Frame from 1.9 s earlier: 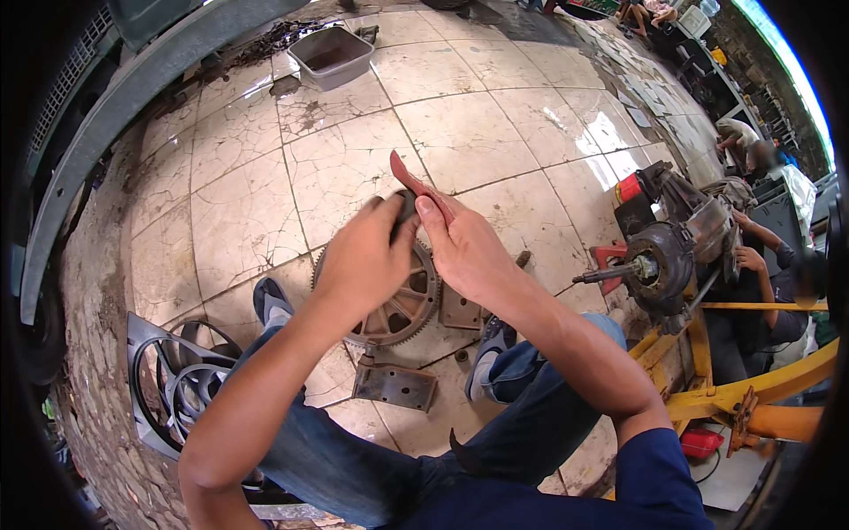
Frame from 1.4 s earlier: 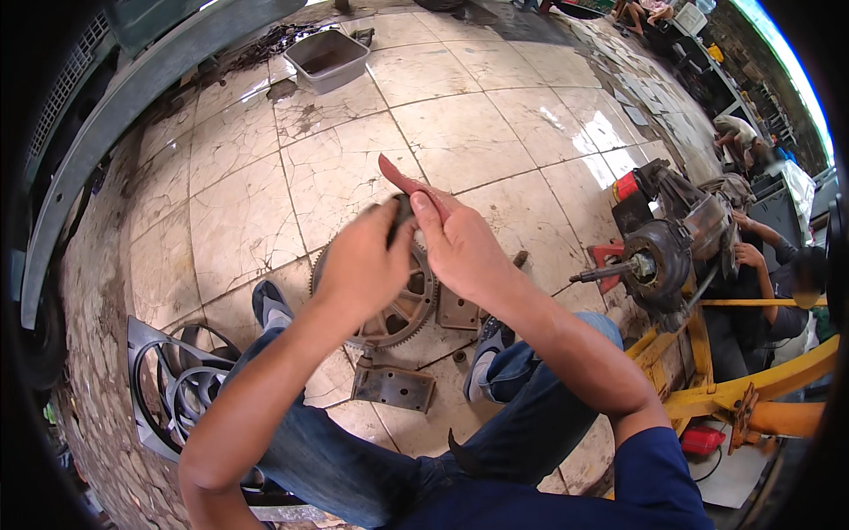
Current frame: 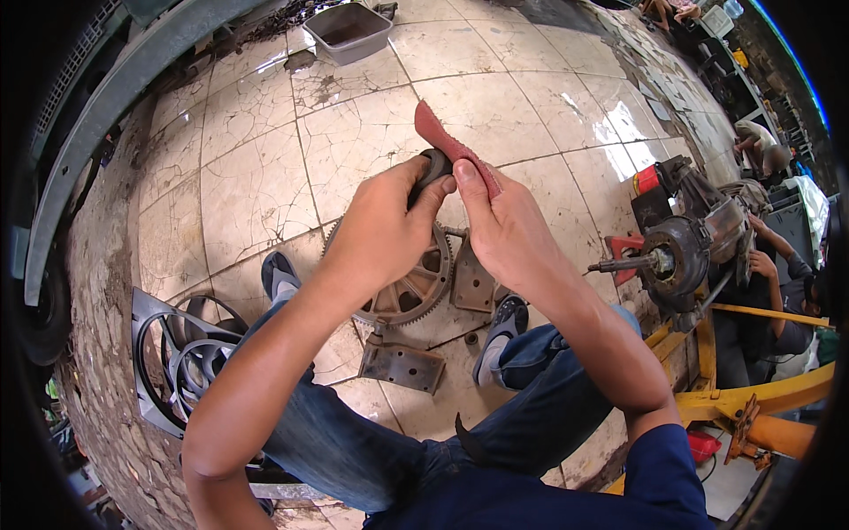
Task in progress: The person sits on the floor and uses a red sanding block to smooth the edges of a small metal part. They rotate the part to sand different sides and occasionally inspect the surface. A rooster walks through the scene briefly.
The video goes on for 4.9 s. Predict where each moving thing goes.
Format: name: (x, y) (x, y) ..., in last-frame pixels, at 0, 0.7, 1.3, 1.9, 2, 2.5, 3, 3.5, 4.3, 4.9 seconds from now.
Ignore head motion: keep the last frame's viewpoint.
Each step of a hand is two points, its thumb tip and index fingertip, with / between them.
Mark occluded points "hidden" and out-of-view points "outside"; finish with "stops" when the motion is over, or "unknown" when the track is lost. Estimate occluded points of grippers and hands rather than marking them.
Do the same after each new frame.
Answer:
red sandpaper sheet: (454, 148) (507, 128) (496, 136) (496, 140) (494, 140) (492, 142) (496, 139) (455, 162) (453, 155) (530, 121)
small dark metal ring: (432, 167) (462, 168) (447, 164) (440, 168) (441, 175) (438, 173) (438, 167) (422, 161) (431, 172) (432, 155)
left hand: (445, 186)/(433, 191) (468, 202)/(481, 185) (449, 197)/(475, 174) (450, 207)/(473, 173) (451, 209)/(473, 174) (452, 211)/(475, 177) (458, 206)/(476, 175) (438, 187)/(437, 176) (441, 190)/(428, 188) (447, 183)/(462, 162)
right hand: (464, 159)/(447, 162) (527, 141)/(495, 134) (507, 156)/(478, 145) (501, 161)/(475, 142) (501, 161)/(474, 143) (502, 160)/(475, 144) (508, 156)/(479, 137) (466, 191)/(456, 125) (460, 172)/(439, 142) (550, 135)/(520, 115)

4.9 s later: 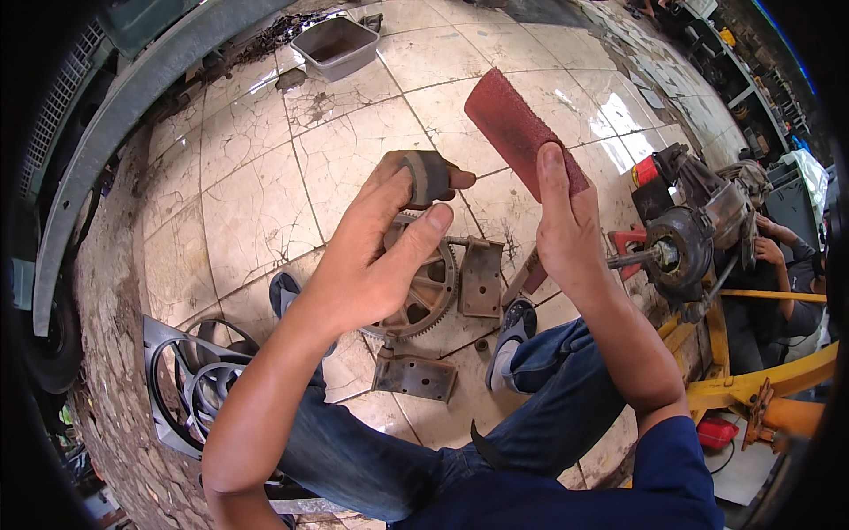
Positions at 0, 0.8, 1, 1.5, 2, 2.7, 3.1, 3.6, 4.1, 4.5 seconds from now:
red sandpaper sheet: (520, 132) (447, 185) (441, 186) (439, 177) (488, 150) (431, 183) (435, 179) (413, 190) (422, 275) (437, 283)
small dark metal ring: (424, 178) (430, 200) (422, 202) (414, 184) (444, 195) (415, 186) (414, 190) (411, 224) hidden hidden
left hand: (441, 205)/(456, 180) (438, 213)/(424, 212) (433, 214)/(419, 216) (423, 197)/(412, 199) (456, 212)/(468, 205) (431, 207)/(420, 193) (423, 208)/(413, 203) (426, 231)/(418, 215) (442, 293)/(449, 278) (473, 297)/(472, 286)
right hand: (541, 146)/(511, 127) (454, 197)/(433, 177) (448, 195)/(428, 176) (454, 184)/(431, 165) (504, 158)/(479, 144) (454, 211)/(438, 164) (440, 184)/(420, 168) (425, 201)/(407, 195) (427, 297)/(426, 275) (446, 291)/(447, 286)

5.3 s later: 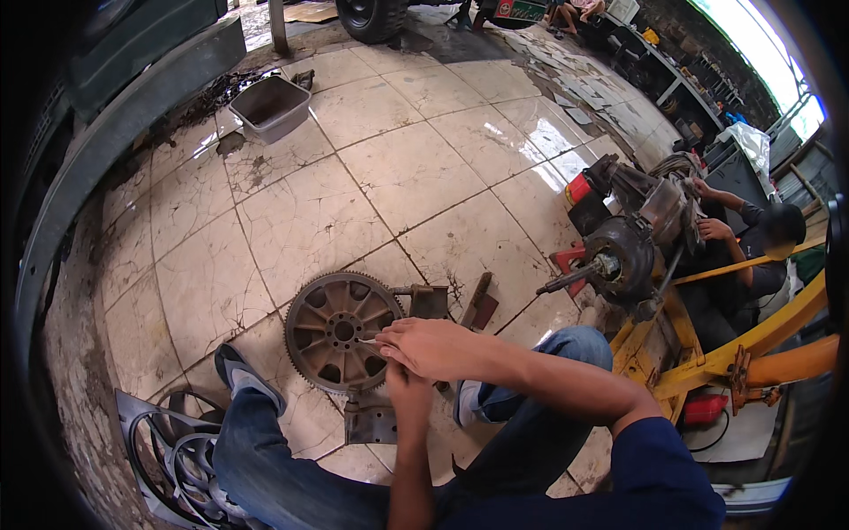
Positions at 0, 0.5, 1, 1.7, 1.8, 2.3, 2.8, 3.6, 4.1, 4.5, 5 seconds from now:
red sandpaper sheet: (371, 342) (364, 337) (361, 341) (351, 347) (356, 345) (356, 336) (394, 286) (361, 332) (364, 339) (359, 326) (360, 330)
left hand: (409, 351)/(408, 341) (399, 347)/(395, 335) (400, 349)/(396, 338) (395, 352)/(392, 341) (402, 357)/(393, 345) (401, 354)/(388, 336) (382, 353)/(386, 340) (390, 345)/(394, 337) (385, 351)/(378, 337) (373, 347)/(376, 339) (385, 355)/(377, 333)
right hand: (383, 355)/(381, 343) (378, 355)/(373, 337) (377, 356)/(370, 336) (368, 363)/(362, 347) (368, 361)/(366, 346) (377, 351)/(368, 336) (401, 300)/(386, 269) (380, 350)/(371, 329) (380, 356)/(372, 333) (385, 339)/(373, 322) (387, 356)/(367, 320)

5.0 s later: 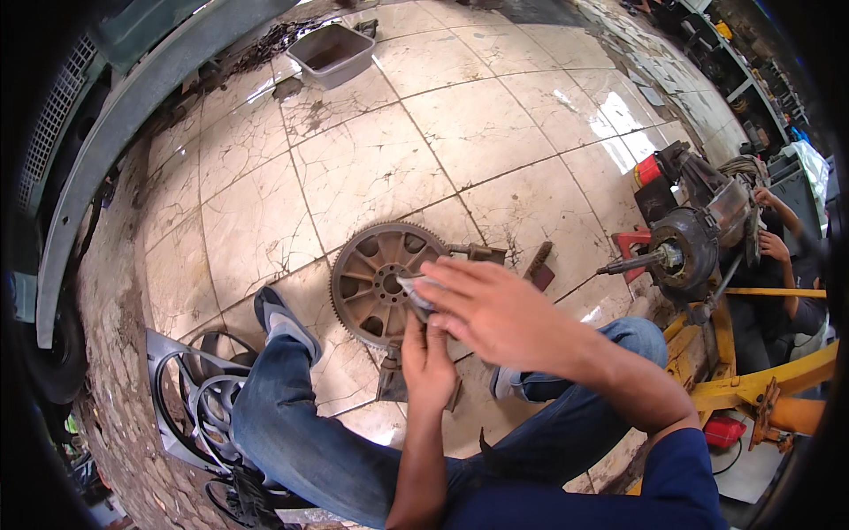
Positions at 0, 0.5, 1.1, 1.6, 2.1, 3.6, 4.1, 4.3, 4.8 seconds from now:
red sandpaper sheet: (414, 289) (410, 292) (411, 289) (414, 292) (483, 238) (408, 297) (403, 301) (401, 299) (410, 297)
small dark metal ring: (422, 309) (429, 311) (437, 314) (434, 310) (439, 322) hidden hidden hidden hidden
left hand: (436, 317)/(429, 292) (437, 313)/(433, 294) (448, 312)/(449, 301) (438, 308)/(447, 301) (455, 335)/(468, 315) (433, 318)/(435, 304) (439, 317)/(446, 310) (439, 318)/(442, 310) (447, 321)/(457, 320)
right hand: (439, 320)/(423, 279) (431, 314)/(422, 287) (433, 305)/(425, 285) (442, 305)/(429, 286) (491, 249)/(468, 225) (422, 323)/(415, 295) (423, 324)/(417, 301) (420, 323)/(417, 299) (427, 314)/(428, 308)

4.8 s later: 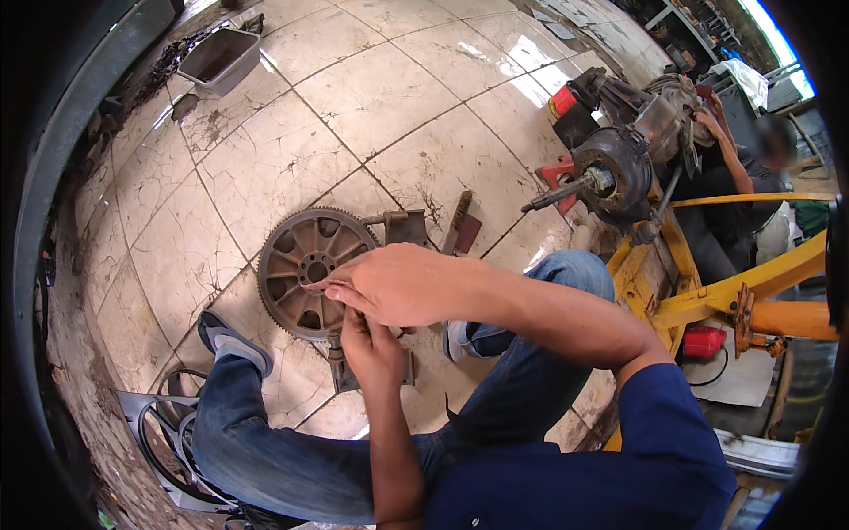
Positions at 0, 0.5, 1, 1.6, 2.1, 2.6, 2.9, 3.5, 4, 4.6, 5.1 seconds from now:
red sandpaper sheet: (317, 286) (316, 287) (315, 288) (319, 288) (319, 288) (320, 287) (325, 277) (321, 286) (350, 216) (305, 283) (321, 279)
small dark metal ring: hidden hidden hidden hidden (363, 324) (357, 325) (370, 322) (352, 306) (340, 306) (333, 295) (368, 312)
left hand: (362, 301)/(376, 296) (365, 296)/(383, 295) (355, 295)/(371, 297) (365, 299)/(380, 305) (371, 299)/(384, 308) (361, 295)/(377, 307) (379, 293)/(388, 295) (357, 291)/(371, 293) (356, 316)/(361, 293) (354, 309)/(338, 288) (373, 301)/(363, 283)
right hand: (335, 301)/(341, 292) (337, 301)/(344, 291) (335, 301)/(337, 293) (333, 302)/(335, 292) (338, 302)/(337, 290) (338, 301)/(342, 290) (335, 298)/(335, 290) (346, 290)/(327, 282) (359, 232)/(322, 198) (346, 304)/(312, 265) (342, 301)/(332, 271)

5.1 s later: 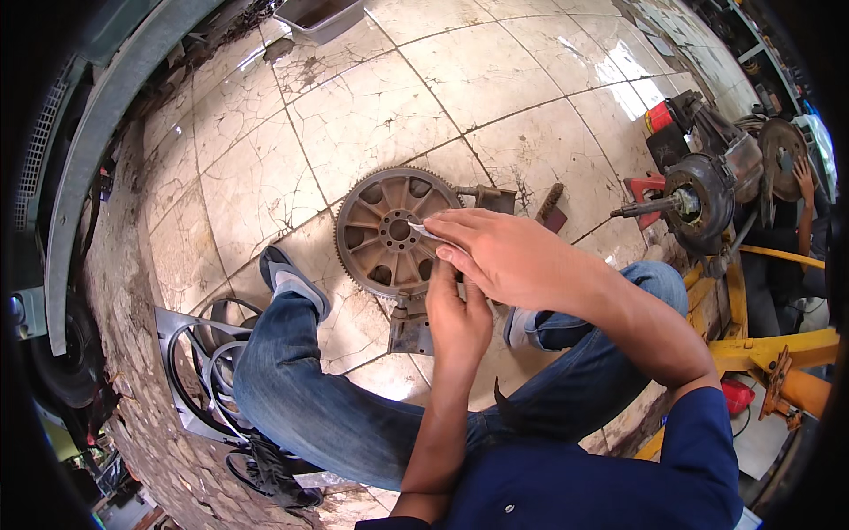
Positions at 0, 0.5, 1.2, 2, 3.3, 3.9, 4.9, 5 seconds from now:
red sandpaper sheet: (426, 232) (422, 232) (429, 231) (425, 229) (409, 246) (405, 240) (405, 237) (405, 244)
small dark metal ring: (458, 276) (458, 276) (460, 271) (475, 278) (443, 279) (432, 276) (451, 284) (445, 285)
left hand: (467, 266)/(459, 246) (472, 264)/(470, 248) (473, 260)/(470, 242) (483, 263)/(488, 251) (451, 260)/(451, 251) (445, 269)/(440, 254) (465, 277)/(454, 252) (462, 275)/(452, 249)
right hand: (444, 258)/(437, 226) (444, 253)/(433, 229) (450, 251)/(443, 225) (450, 254)/(441, 225) (437, 265)/(426, 233) (434, 270)/(424, 233) (438, 266)/(422, 240) (437, 269)/(420, 241)

